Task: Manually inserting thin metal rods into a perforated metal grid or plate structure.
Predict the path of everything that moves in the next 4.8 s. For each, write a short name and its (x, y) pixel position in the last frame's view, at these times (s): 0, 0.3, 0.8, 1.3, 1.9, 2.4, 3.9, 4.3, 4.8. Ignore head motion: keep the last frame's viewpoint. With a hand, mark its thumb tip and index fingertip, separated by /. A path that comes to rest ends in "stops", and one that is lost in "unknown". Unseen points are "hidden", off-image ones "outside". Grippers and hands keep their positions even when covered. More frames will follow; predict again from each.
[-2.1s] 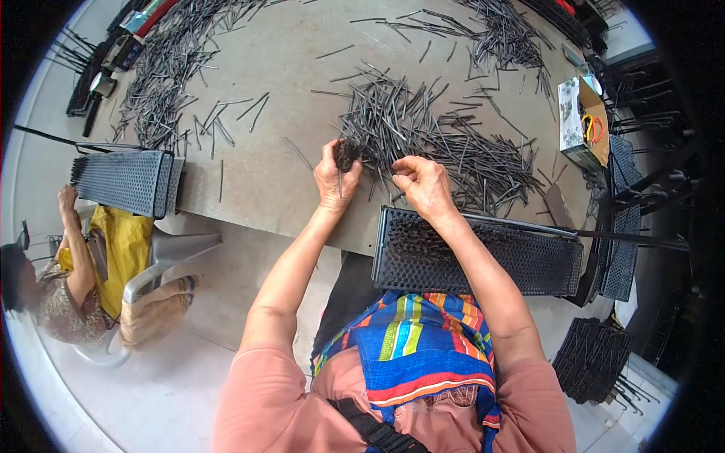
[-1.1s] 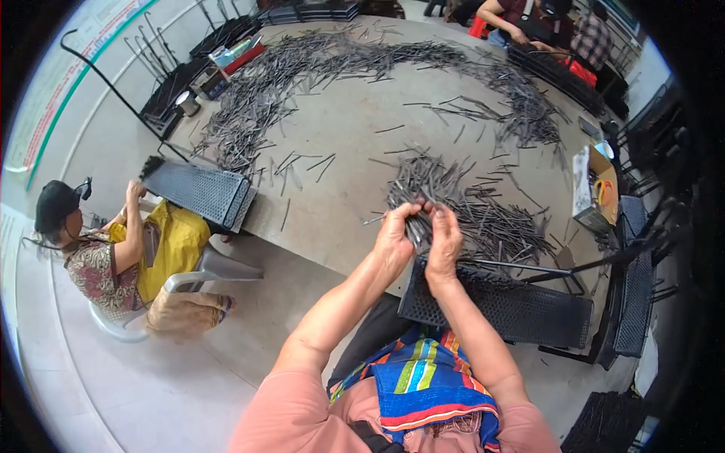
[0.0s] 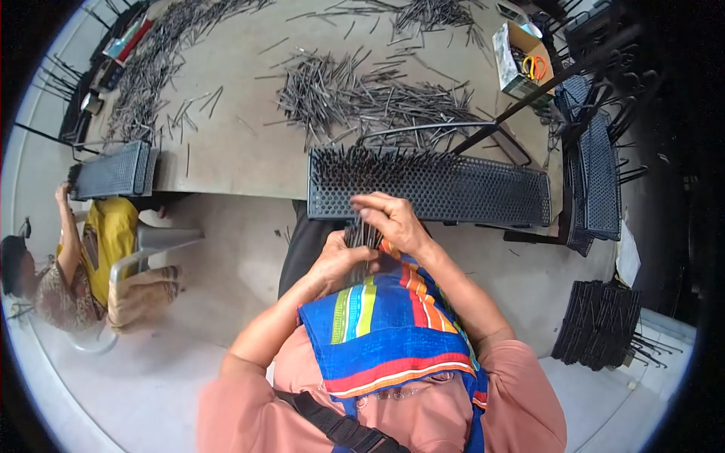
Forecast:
bundle of thin metal rods: (360, 241) (350, 240) (343, 241) (332, 254) (314, 243) (313, 241) (318, 235) (316, 236) (324, 240)
thin metal rod: hidden hidden (364, 234) (351, 190) (327, 184) (318, 185) hidden hidden hidden
left hand: (375, 253)/(374, 245) (365, 240)/(367, 232) (358, 237)/(359, 229) (344, 256)/(345, 253) (329, 236)/(329, 236) (328, 235)/(328, 235) (330, 227)/(331, 226) (329, 226)/(330, 225) (337, 234)/(338, 230)
right hand: (364, 211)/(358, 200) (364, 228)/(367, 231) (363, 222)/(361, 222) (358, 184)/(357, 181) (334, 180)/(334, 175) (327, 184)/(324, 178) (342, 179)/(340, 174) (339, 198)/(330, 184) (337, 212)/(336, 211)

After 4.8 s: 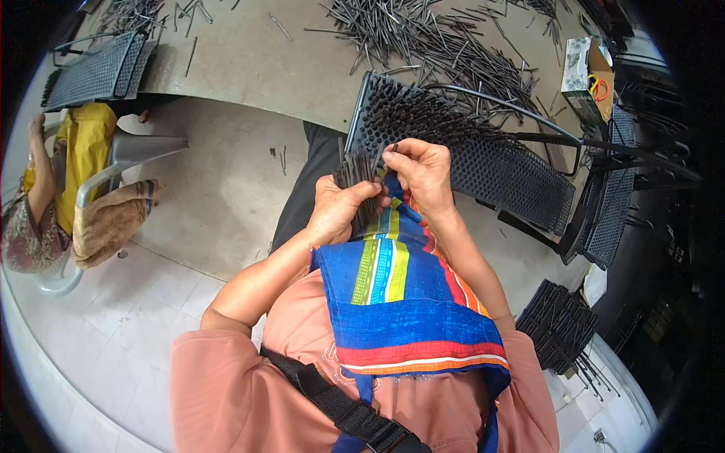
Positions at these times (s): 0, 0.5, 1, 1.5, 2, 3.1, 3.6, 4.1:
thin metal rod: (385, 164) (427, 131) (402, 127) hidden hidden hidden hidden hidden
thin metal rod: hidden hidden hidden hidden (425, 135) (408, 126) hidden hidden
thin metal rod: hidden hidden hidden hidden hidden hidden (419, 162) (434, 143)
left hand: (378, 184)/(379, 179) (375, 184)/(375, 181) (376, 179)/(376, 177) (379, 176)/(381, 172) (378, 184)/(380, 182) (381, 189)/(385, 188) (386, 188)/(388, 184) (388, 191)/(391, 188)
right hand: (384, 157)/(383, 156) (422, 130)/(424, 126) (411, 130)/(412, 124) (392, 157)/(394, 151) (440, 131)/(440, 126) (419, 136)/(418, 128) (436, 149)/(435, 145) (444, 142)/(448, 138)

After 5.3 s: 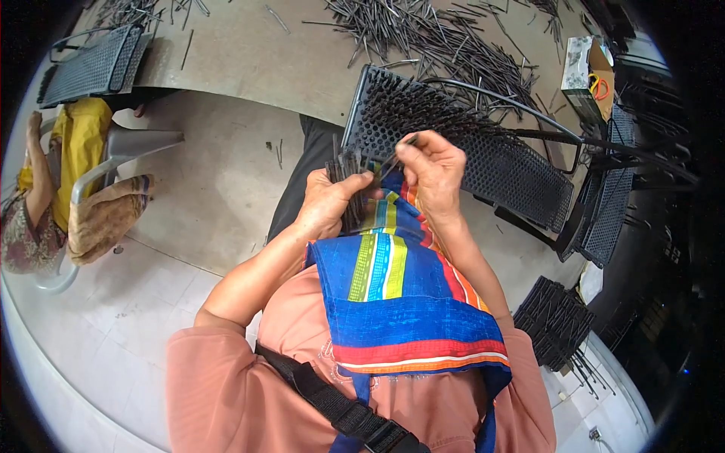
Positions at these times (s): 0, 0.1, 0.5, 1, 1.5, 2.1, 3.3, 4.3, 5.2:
bundle of thin metal rods: (348, 185) (342, 186) (344, 195) (343, 187) (340, 182) (340, 181) (352, 191) (360, 190) (363, 189)
thin metal rod: (394, 159) (413, 133) (381, 121) (366, 123) (367, 117) (358, 113) hidden hidden hidden
thin metal rod: hidden hidden hidden hidden hidden hidden hidden (380, 176) (413, 128)
left hand: (370, 176)/(373, 173) (362, 179)/(364, 177) (361, 194)/(364, 189) (361, 183)/(362, 179) (360, 175)/(360, 172) (357, 175)/(357, 171) (368, 190)/(370, 184) (382, 187)/(383, 178) (381, 182)/(383, 174)
right hand: (400, 148)/(402, 145) (403, 133)/(405, 129) (390, 124)/(393, 118) (376, 124)/(377, 117) (378, 118)/(378, 109) (369, 117)/(369, 110) (405, 124)/(409, 117) (381, 167)/(382, 168) (420, 127)/(425, 123)

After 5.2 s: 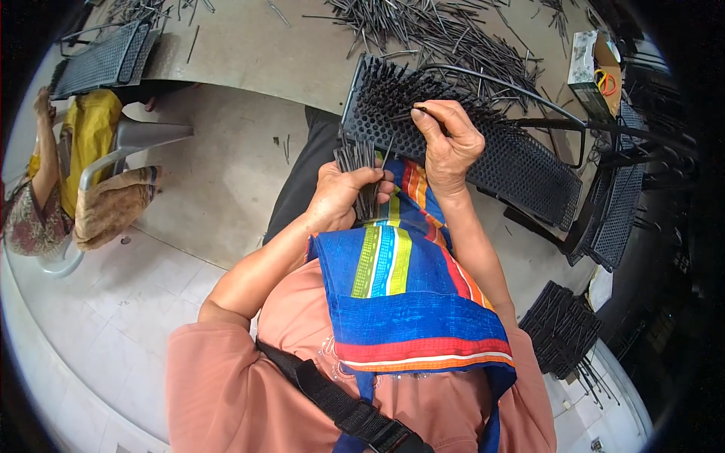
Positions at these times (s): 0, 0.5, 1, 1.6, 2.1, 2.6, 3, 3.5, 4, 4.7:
thin metal rod: (408, 112) (389, 110) hidden hidden hidden hidden hidden hidden hidden hidden
thin metal rod: hidden hidden hidden hidden hidden (454, 131) (431, 127) (419, 124) (420, 118) hidden
left hand: (378, 169)/(381, 162) (378, 169)/(381, 165) (382, 167)/(381, 160) (386, 169)/(385, 164) (388, 175)/(390, 168) (384, 173)/(386, 168) (387, 176)/(391, 167) (385, 180)/(388, 177) (383, 175)/(385, 168) (391, 177)/(394, 168)
right hand: (415, 112)/(419, 107) (398, 111)/(400, 105) (404, 128)/(402, 120) (428, 108)/(433, 105) (408, 149)/(413, 139) (448, 132)/(447, 128) (445, 129)/(446, 126) (426, 128)/(429, 121) (427, 124)/(429, 118) (395, 161)/(394, 160)

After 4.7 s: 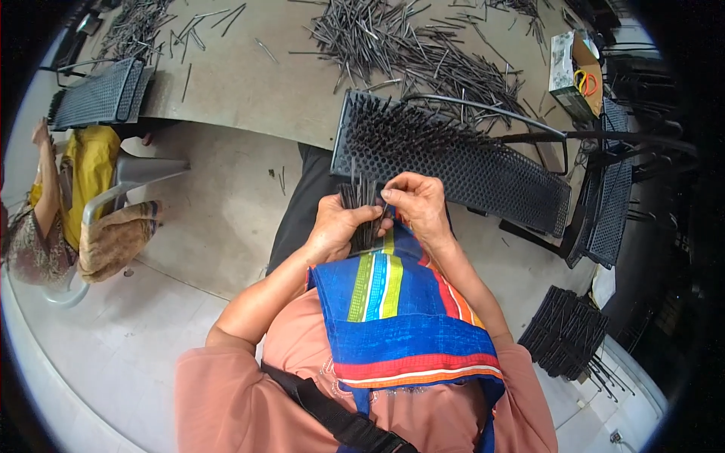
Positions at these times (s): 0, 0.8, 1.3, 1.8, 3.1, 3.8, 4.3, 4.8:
bundle of thin metal rods: (360, 212) (365, 215) (360, 215) (339, 216) (329, 211) (333, 215) (335, 222) (339, 214)
thin metal rod: (385, 207) (381, 205) (382, 208) hidden (345, 146) hidden hidden hidden
thin metal rod: hidden hidden hidden hidden hidden (345, 202) (375, 154) (377, 157)
left hand: (380, 210)/(382, 201) (380, 215)/(384, 209) (368, 205)/(372, 201) (351, 212)/(354, 213) (344, 207)/(346, 201) (352, 206)/(352, 198) (347, 215)/(350, 209) (351, 210)/(355, 201)
right hand: (383, 194)/(382, 193) (380, 201)/(381, 199) (386, 199)/(386, 200) (402, 171)/(401, 170) (359, 150)/(357, 145) (357, 185)/(357, 180) (385, 156)/(388, 150) (384, 158)/(388, 153)

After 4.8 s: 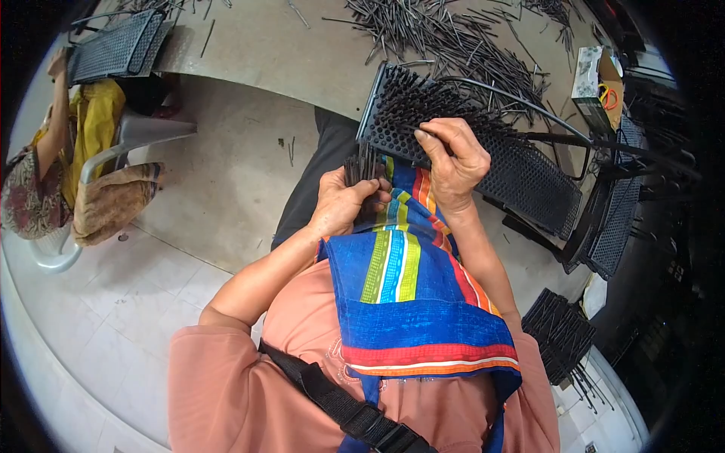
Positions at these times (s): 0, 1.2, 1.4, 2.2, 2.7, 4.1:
bundle of thin metal rods: (362, 185) (365, 181) (368, 181) (377, 189) (376, 186) (389, 191)
thin metal rod: (415, 130) (399, 131) hidden hidden hidden hidden
left hand: (376, 182)/(381, 173) (384, 173)/(384, 170) (389, 178)/(391, 171) (389, 194)/(395, 189) (391, 185)/(393, 178) (408, 190)/(410, 182)
right hand: (421, 132)/(426, 128) (407, 137)/(409, 130) (388, 168)/(390, 162) (441, 129)/(445, 125) (428, 125)/(433, 119) (438, 164)/(438, 163)

